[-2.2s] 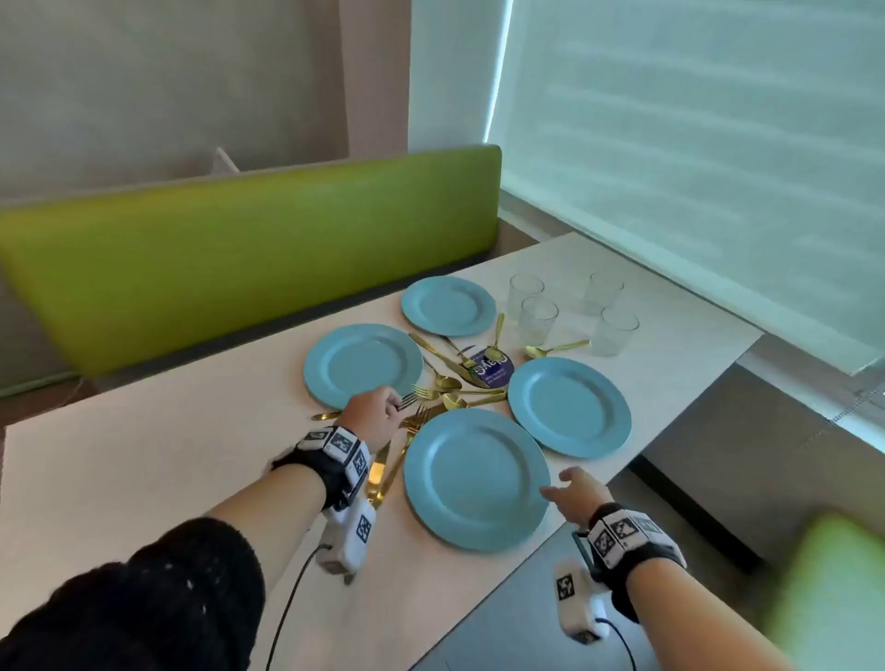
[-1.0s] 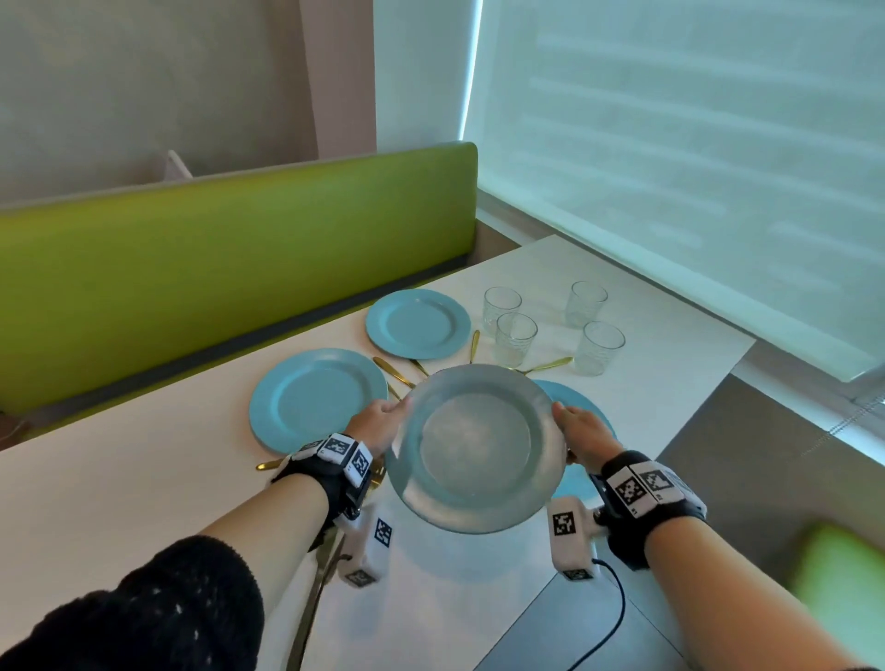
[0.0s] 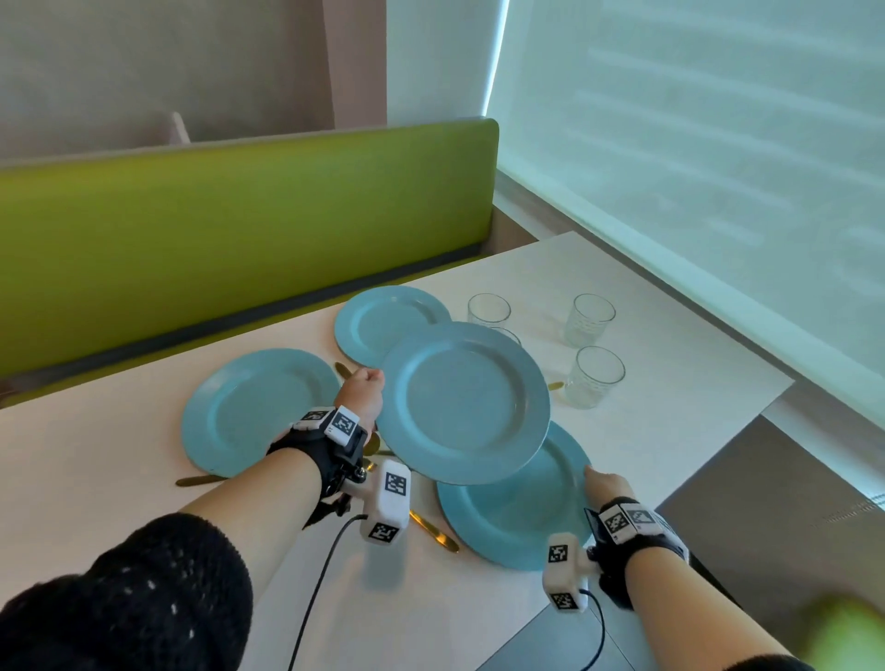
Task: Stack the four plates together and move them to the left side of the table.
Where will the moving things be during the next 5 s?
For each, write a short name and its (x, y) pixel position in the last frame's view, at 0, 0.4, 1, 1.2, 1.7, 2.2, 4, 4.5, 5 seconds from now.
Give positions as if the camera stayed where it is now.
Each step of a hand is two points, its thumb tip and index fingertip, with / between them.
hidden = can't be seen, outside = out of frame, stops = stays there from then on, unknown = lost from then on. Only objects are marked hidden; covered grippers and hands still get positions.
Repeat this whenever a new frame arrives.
light blue plate: (463, 403) (459, 426) (410, 462) (392, 454) (365, 398) (384, 363) (283, 322) (281, 326) (278, 331)
light blue plate: (517, 498) (522, 515) (387, 508) hidden hidden hidden hidden hidden hidden
light blue plate: (391, 325) (391, 325) (391, 325) (391, 325) (391, 325) (391, 325) (391, 325) (380, 318) (368, 309)
left hand: (380, 371)/(394, 378) (371, 390)/(382, 398) (305, 406)/(317, 411) (284, 404)/(294, 405) (274, 388)/(278, 401) (189, 428)/(194, 440) (188, 317)/(210, 332) unknown
right hand: (584, 470)/(591, 492) (616, 470)/(615, 492) (526, 457)/(514, 474) (499, 449)/(497, 455) (436, 360)/(426, 386) (443, 329)/(443, 350) (425, 331)/(422, 339) unknown

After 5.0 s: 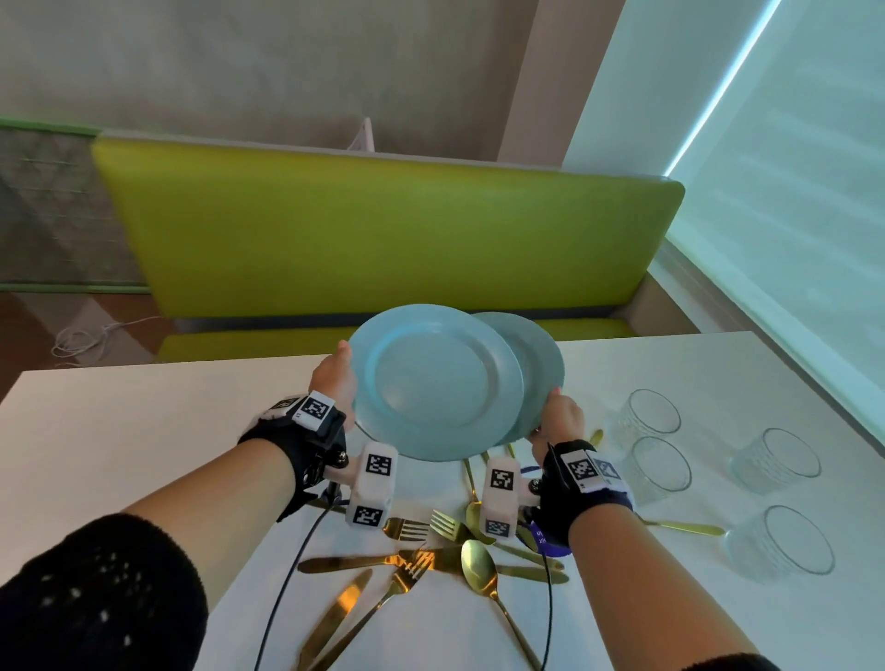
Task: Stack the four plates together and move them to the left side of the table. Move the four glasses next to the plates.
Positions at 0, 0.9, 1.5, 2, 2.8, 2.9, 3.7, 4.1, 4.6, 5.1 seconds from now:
light blue plate: (436, 382) (312, 466) (221, 488) (185, 464) (142, 445) (141, 444) (143, 427) stops
clear drinking glass: (653, 469) (653, 469) (653, 469) (653, 469) (653, 469) (653, 469) (653, 469) (653, 469) (619, 445) (576, 417)
left hand: (344, 338)/(359, 363) (175, 436)/(182, 451) (56, 462)/(61, 486) outside/(7, 482) outside outside (450, 391)/(452, 382) (545, 414)/(539, 404) (602, 479)/(586, 417) (603, 450)/(563, 408)
right hand: (550, 389)/(536, 393) (353, 471)/(326, 479) (236, 486)/(250, 502) (216, 441)/(227, 465) (136, 396)/(170, 424) (139, 393)/(193, 420) (631, 520)/(679, 526) (619, 489)/(673, 481) (597, 464)/(631, 440) (631, 458)/(639, 440)

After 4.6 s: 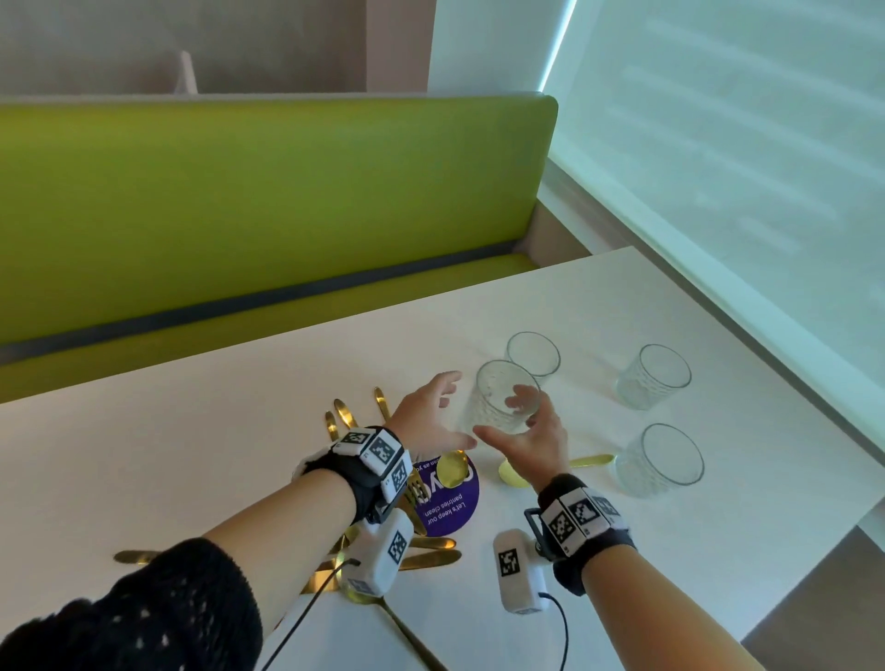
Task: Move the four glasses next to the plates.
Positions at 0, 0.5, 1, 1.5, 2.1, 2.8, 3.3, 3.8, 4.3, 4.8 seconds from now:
clear drinking glass: (501, 397) (450, 378) (423, 354) (413, 355) (281, 467) outside outside outside outside hidden
clear drinking glass: (530, 360) (530, 360) (529, 364) (529, 361) (415, 441) outside outside outside outside hidden
left hand: (478, 443)/(460, 376) (474, 413)/(434, 373) (450, 381)/(413, 351) (441, 385)/(403, 354) (307, 530)/(270, 467) outside outside outside outside outside
right hand: (472, 427)/(509, 390) (511, 410)/(520, 387) (505, 394)/(549, 367) (506, 381)/(540, 365) (355, 494)/(411, 446) outside outside outside outside outside

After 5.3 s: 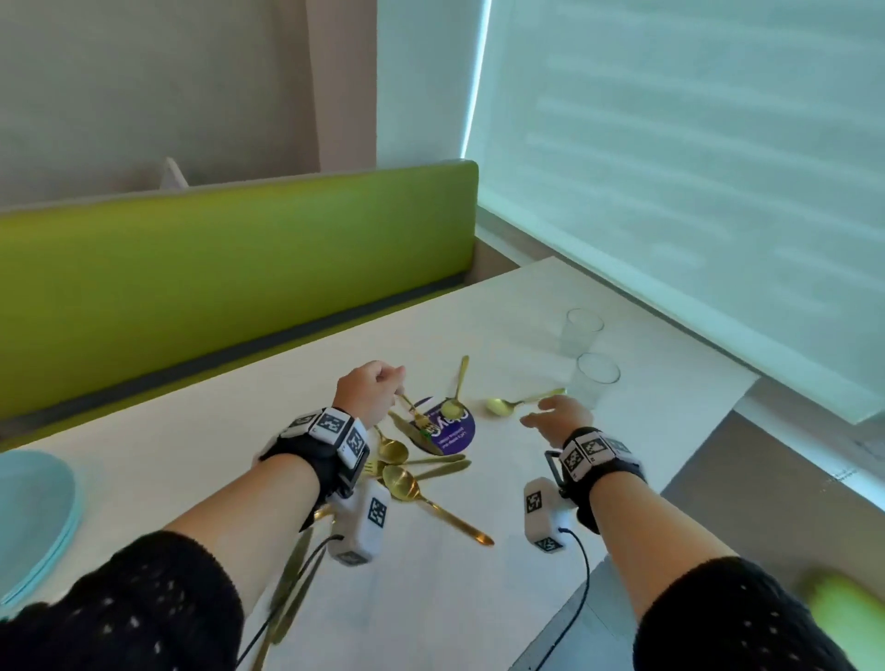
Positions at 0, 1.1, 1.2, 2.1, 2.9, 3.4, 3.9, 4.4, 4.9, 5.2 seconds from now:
clear drinking glass: (592, 380) (582, 364) (566, 352) (485, 328) (470, 342) (383, 432) outside outside outside outside
clear drinking glass: (579, 332) (579, 332) (579, 332) (579, 332) (578, 335) (482, 419) (215, 664) outside outside outside
left hand: (404, 366)/(404, 385) (536, 372)/(521, 347) (547, 376)/(528, 340) (514, 342)/(473, 330) (492, 362)/(459, 344) (412, 463)/(371, 422) outside outside outside outside
right hand: (520, 419)/(539, 408) (568, 378)/(591, 361) (556, 370)/(574, 350) (574, 355)/(609, 350) (561, 351)/(585, 341) (460, 446)/(486, 411) outside/(264, 606) outside outside outside

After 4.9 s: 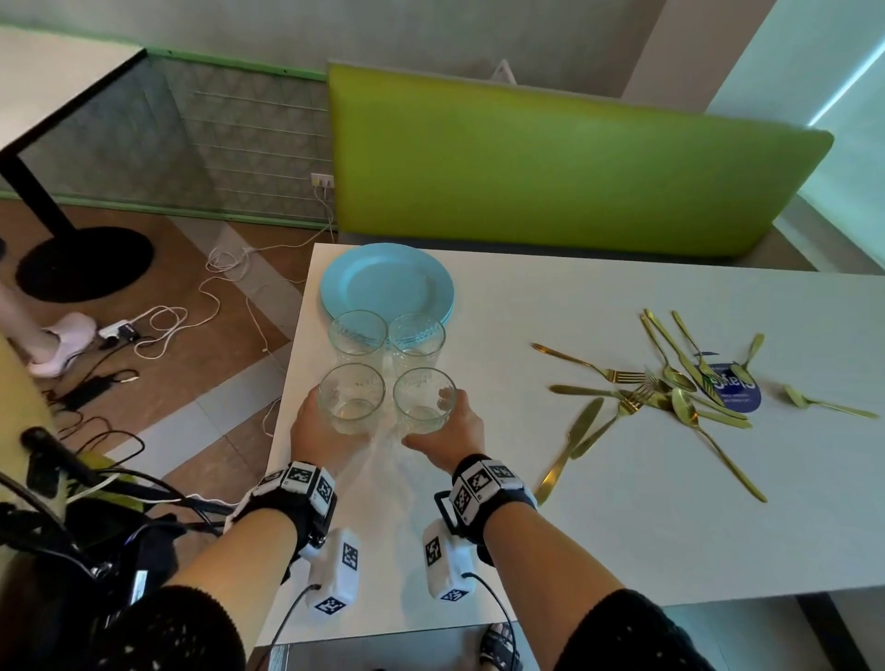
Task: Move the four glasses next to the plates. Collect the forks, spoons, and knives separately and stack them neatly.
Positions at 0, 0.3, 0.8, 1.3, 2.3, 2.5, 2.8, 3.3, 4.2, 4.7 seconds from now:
gold fork: (590, 365) (590, 365) (590, 365) (590, 365) (589, 365) (587, 365) (591, 335) (602, 337) (636, 337) (618, 328)
gold fork: (613, 419) (613, 419) (613, 419) (613, 419) (613, 419) (613, 419) (613, 419) (626, 418) (638, 340) (617, 330)
left hand: (371, 435)/(334, 386) (373, 429)/(333, 386) (390, 431)/(327, 384) (449, 343)/(392, 303) (575, 357)/(581, 362) (575, 353)/(574, 360) (583, 333)/(579, 335) (601, 335)/(599, 344) (632, 337)/(641, 346) (614, 323)/(623, 333)
right hand: (404, 437)/(441, 395) (401, 431)/(437, 388) (408, 432)/(454, 382) (529, 395)/(566, 363) (684, 401)/(683, 404) (655, 404)/(673, 408) (612, 410)/(632, 429) (621, 415)/(627, 425) (633, 344)/(645, 353) (721, 397)/(710, 393)

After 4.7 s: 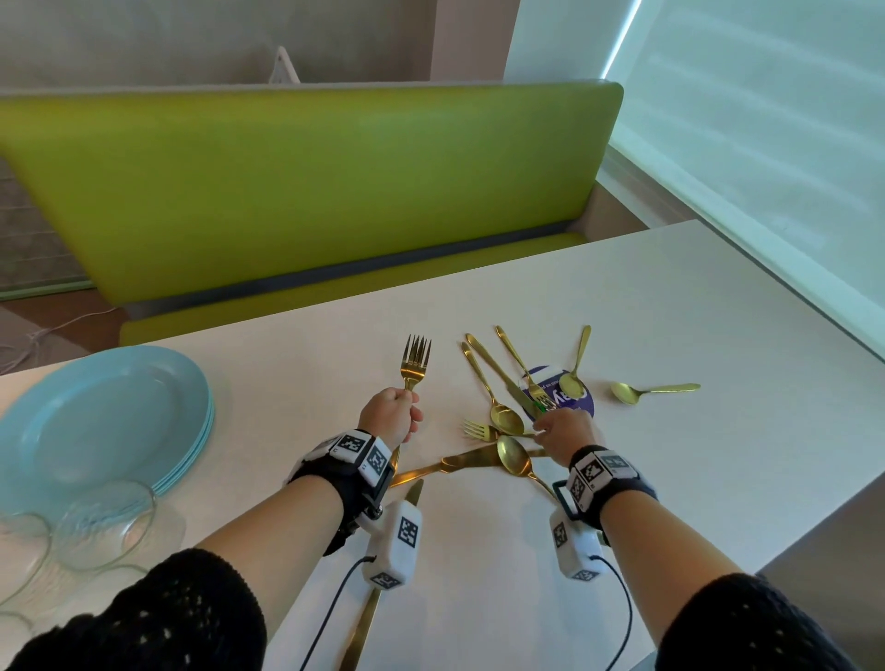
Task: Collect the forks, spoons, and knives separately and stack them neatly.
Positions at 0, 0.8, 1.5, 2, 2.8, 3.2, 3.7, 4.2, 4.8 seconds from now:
gold fork: (407, 397) (404, 388) (423, 382) (398, 371) (379, 357) (387, 469) (377, 539) (416, 469) (435, 429)
gold fork: (409, 397) (407, 388) (426, 382) (399, 371) (380, 357) (388, 469) (378, 541) (417, 470) (437, 429)
gold fork: (514, 436) (491, 382) (430, 386) (401, 369) (382, 355) (391, 467) (382, 537) (420, 468) (438, 428)
gold fork: (521, 365) (521, 365) (521, 365) (521, 365) (471, 361) (407, 442) (393, 524) (425, 466) (441, 428)
left hand: (403, 390)/(417, 397) (403, 383)/(414, 389) (432, 382)/(442, 391) (400, 366)/(412, 372) (384, 368)/(391, 365) (414, 466)/(415, 453) (407, 516)/(416, 530) (413, 484)/(427, 488) (443, 427)/(449, 436)
right hand: (538, 432)/(529, 426) (508, 395)/(505, 400) (430, 400)/(435, 405) (521, 354)/(524, 366) (485, 350)/(479, 347) (424, 422)/(412, 425) (402, 487)/(401, 483) (431, 483)/(429, 472) (537, 486)/(548, 477)

